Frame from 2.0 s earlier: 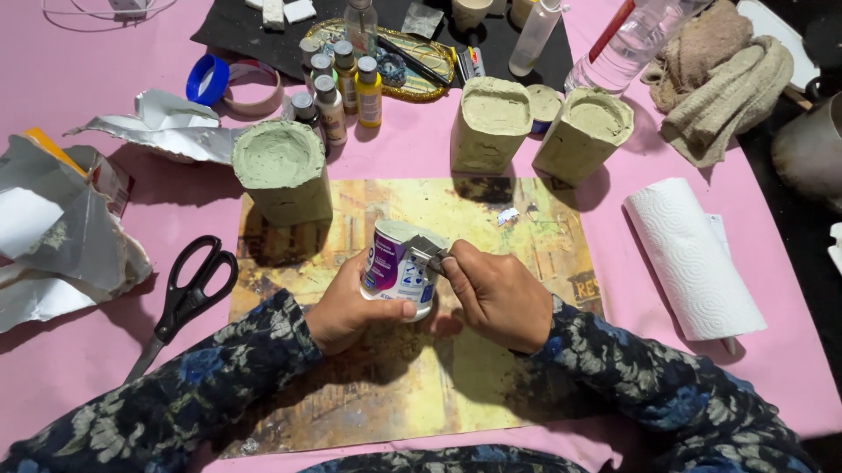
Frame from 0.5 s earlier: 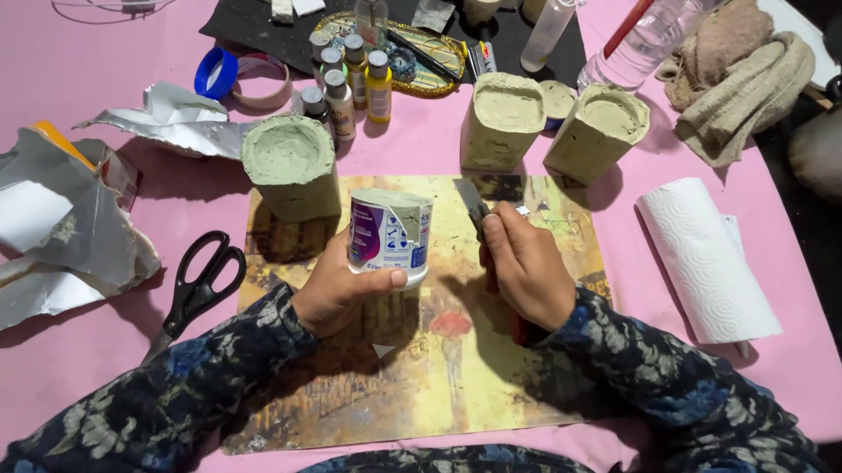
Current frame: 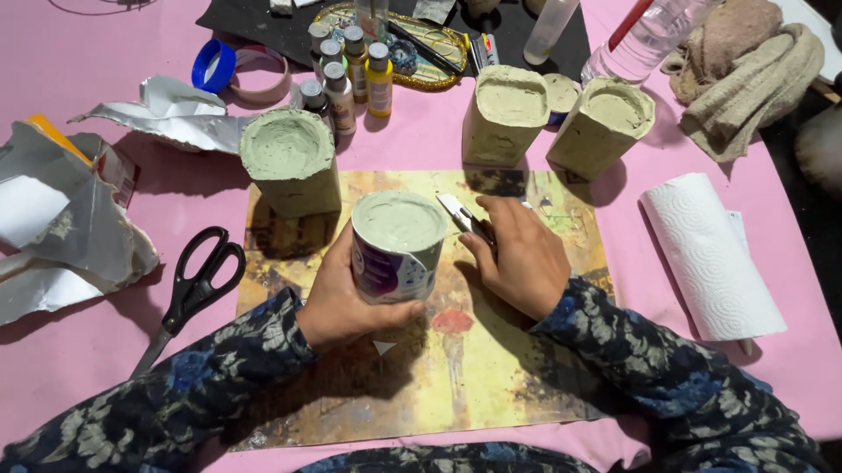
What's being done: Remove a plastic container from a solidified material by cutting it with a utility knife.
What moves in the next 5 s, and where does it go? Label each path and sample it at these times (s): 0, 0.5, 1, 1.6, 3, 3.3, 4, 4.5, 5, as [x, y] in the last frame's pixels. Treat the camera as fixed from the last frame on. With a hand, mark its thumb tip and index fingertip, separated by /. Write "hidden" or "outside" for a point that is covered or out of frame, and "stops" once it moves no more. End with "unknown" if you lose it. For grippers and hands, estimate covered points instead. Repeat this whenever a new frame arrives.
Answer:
red utility knife: [489, 244] [493, 267] stops
left hand: [415, 309]/[395, 214] [426, 320]/[388, 212] [431, 299]/[383, 209] [430, 321]/[362, 246] [444, 334]/[400, 333] [437, 336]/[400, 331] [424, 300]/[394, 307] [413, 288]/[395, 289] [419, 302]/[403, 296]
right hand: [465, 236]/[482, 200] [432, 300]/[435, 236] [429, 288]/[429, 229] [458, 249]/[447, 233] [428, 357]/[437, 335] [425, 355]/[436, 332] [445, 312]/[452, 304] [435, 445]/[383, 436] [427, 390]/[404, 349]

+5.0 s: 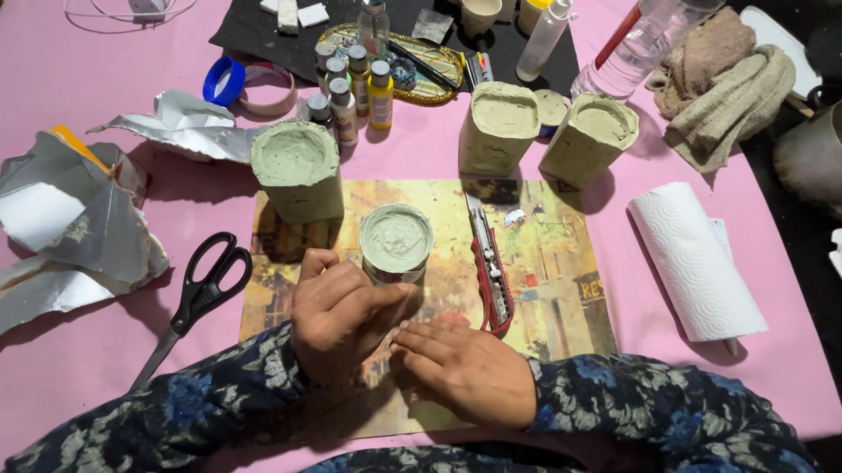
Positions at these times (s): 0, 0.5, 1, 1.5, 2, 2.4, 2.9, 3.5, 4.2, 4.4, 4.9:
white and purple plastic container filled with green plaster: [396, 243] [396, 243] [396, 243] [396, 243] [396, 243] [396, 243] [393, 236] [388, 273] [393, 281] [396, 278] [392, 255]
red utility knife: [489, 265] [489, 265] [489, 265] [489, 265] [489, 265] [489, 265] [489, 265] [489, 265] [480, 264] [485, 262] [476, 254]
left hand: [415, 299]/[400, 292] [416, 304]/[405, 295] [402, 326]/[410, 287] [400, 323]/[403, 296] [391, 324]/[396, 302] [413, 295]/[388, 214] [411, 280]/[373, 180] [387, 298]/[397, 240] [383, 289]/[411, 254] [395, 301]/[411, 257] [391, 280]/[401, 234]
right hand: [423, 387]/[400, 346] [421, 386]/[396, 353] [418, 390]/[403, 359] [420, 386]/[393, 351] [426, 381]/[401, 340] [452, 308]/[447, 280] [432, 271]/[435, 238] [457, 245]/[465, 228] [463, 256]/[506, 246] [469, 250]/[505, 241] [477, 241]/[472, 213]

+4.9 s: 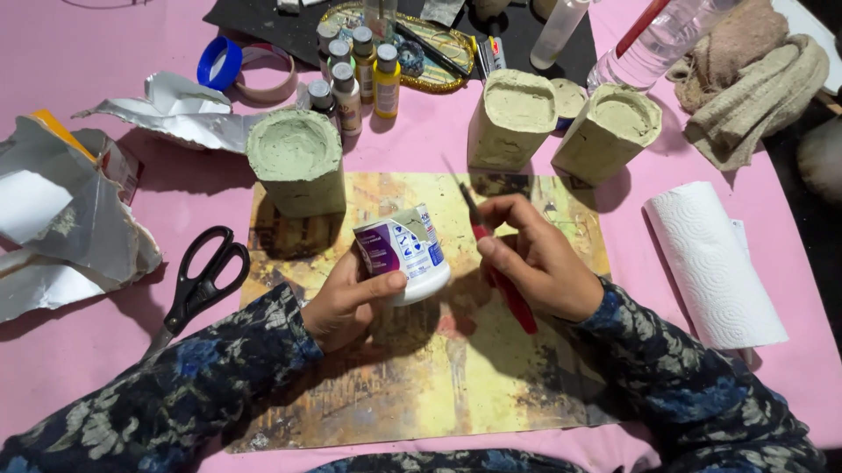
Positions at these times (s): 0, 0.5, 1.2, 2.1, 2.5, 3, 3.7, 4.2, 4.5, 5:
white and purple plastic container filled with green plaster: [401, 255] [404, 270] [411, 276] [418, 274] [403, 266] [417, 269] [409, 265] stops
red utility knife: [493, 256] [522, 255] [516, 272] [518, 294] [506, 301] [510, 326] [507, 329] [501, 322] [493, 331] [493, 332]
left hand: [400, 280]/[409, 233] [393, 294]/[420, 255] [376, 273]/[428, 267] [393, 304]/[426, 255] [378, 280]/[425, 257] [389, 271]/[423, 251] [410, 317]/[421, 266] [415, 326]/[424, 268] [421, 328]/[428, 273] [422, 330]/[429, 270]
right hand: [488, 242]/[482, 214] [476, 273]/[481, 260] [484, 267]/[469, 261] [494, 258]/[472, 273] [482, 283]/[488, 280] [477, 278]/[478, 306] [470, 278]/[471, 310] [466, 281]/[471, 312] [460, 283]/[453, 310] [459, 287]/[437, 303]

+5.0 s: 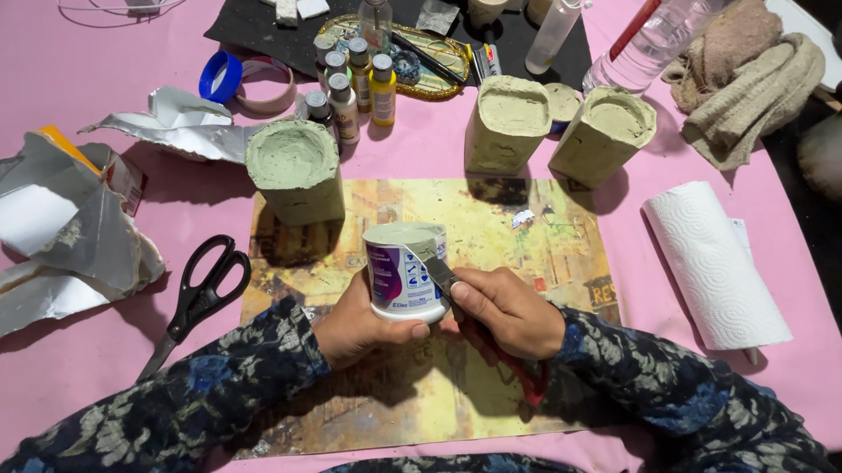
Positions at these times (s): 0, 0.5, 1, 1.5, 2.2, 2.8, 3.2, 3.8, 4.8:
white and purple plastic container filled with green plaster: [405, 272] [398, 265] [409, 267] [413, 264] [403, 274] [411, 251] [421, 260] [413, 279] [401, 277]
red utility knife: [487, 331] [478, 339] [520, 290] [556, 255] [522, 254] [543, 276] [517, 295] [506, 314] [500, 322]
left hand: [421, 331]/[427, 271] [434, 322]/[430, 276] [405, 311]/[410, 249] [380, 283]/[409, 239] [368, 261]/[411, 247] [394, 289]/[408, 240] [385, 286]/[429, 252] [419, 329]/[426, 261] [406, 318]/[409, 251]
right hand: [457, 288]/[436, 304] [447, 286]/[444, 306] [502, 246]/[505, 259] [526, 245]/[507, 230] [502, 294]/[490, 245] [532, 257]/[518, 275] [489, 276]/[471, 286] [471, 291]/[474, 306] [467, 310]/[462, 297]

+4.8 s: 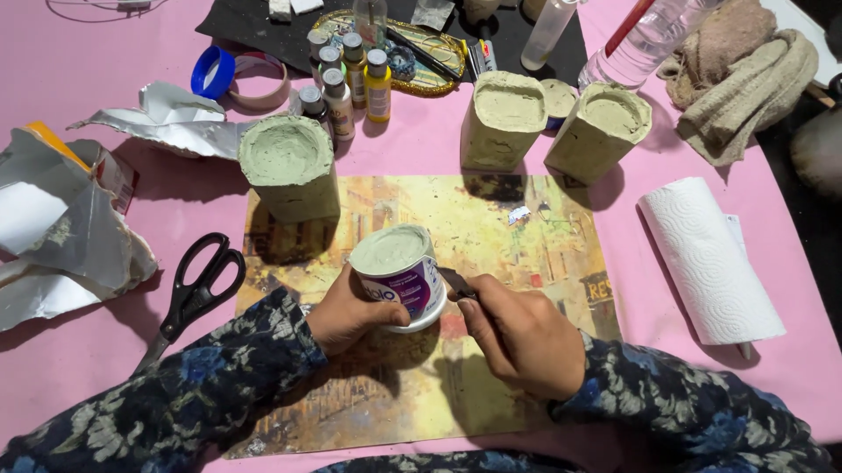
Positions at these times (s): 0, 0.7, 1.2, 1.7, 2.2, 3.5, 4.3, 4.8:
white and purple plastic container filled with green plaster: [399, 276] [384, 256] stops
red utility knife: [497, 321] [498, 308] [486, 303] [480, 300] [480, 298] [473, 304] [478, 296] [477, 295]
left hand: [403, 318]/[407, 250] [410, 309]/[391, 223] [417, 305]/[397, 228] [415, 310]/[396, 229] [415, 311]/[397, 227] [408, 313]/[397, 228] stops
right hand: [464, 308]/[460, 296] [464, 296]/[468, 289] [456, 299]/[462, 288] [453, 298]/[458, 284] [449, 300]/[454, 282] [436, 314]/[452, 285] [444, 291]/[450, 279] [439, 292]/[447, 281]

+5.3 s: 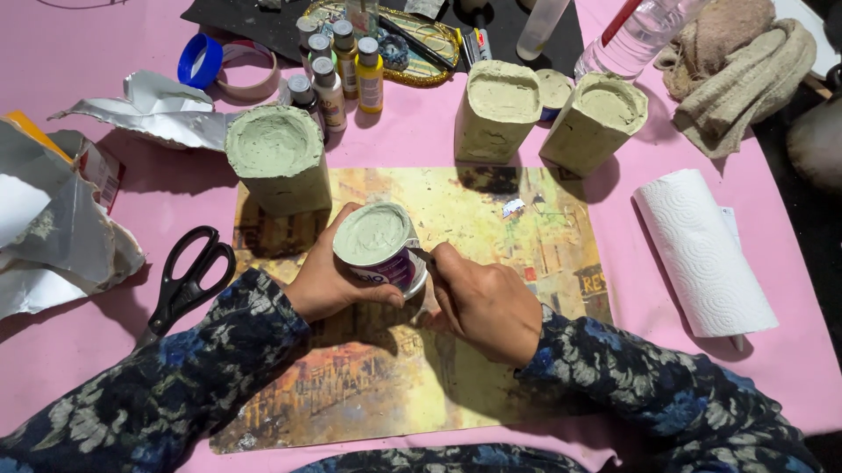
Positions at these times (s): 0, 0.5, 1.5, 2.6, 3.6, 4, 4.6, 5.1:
red utility knife: [467, 286] [466, 289] [475, 287] [464, 288] [465, 293] [466, 294] [463, 298] [471, 304]
right hand: [432, 281]/[439, 270] [429, 290]/[444, 276] [441, 278]/[451, 268] [425, 284]/[436, 273] [429, 290]/[440, 277] [430, 290]/[440, 277] [426, 295]/[437, 277] [430, 313]/[450, 289]

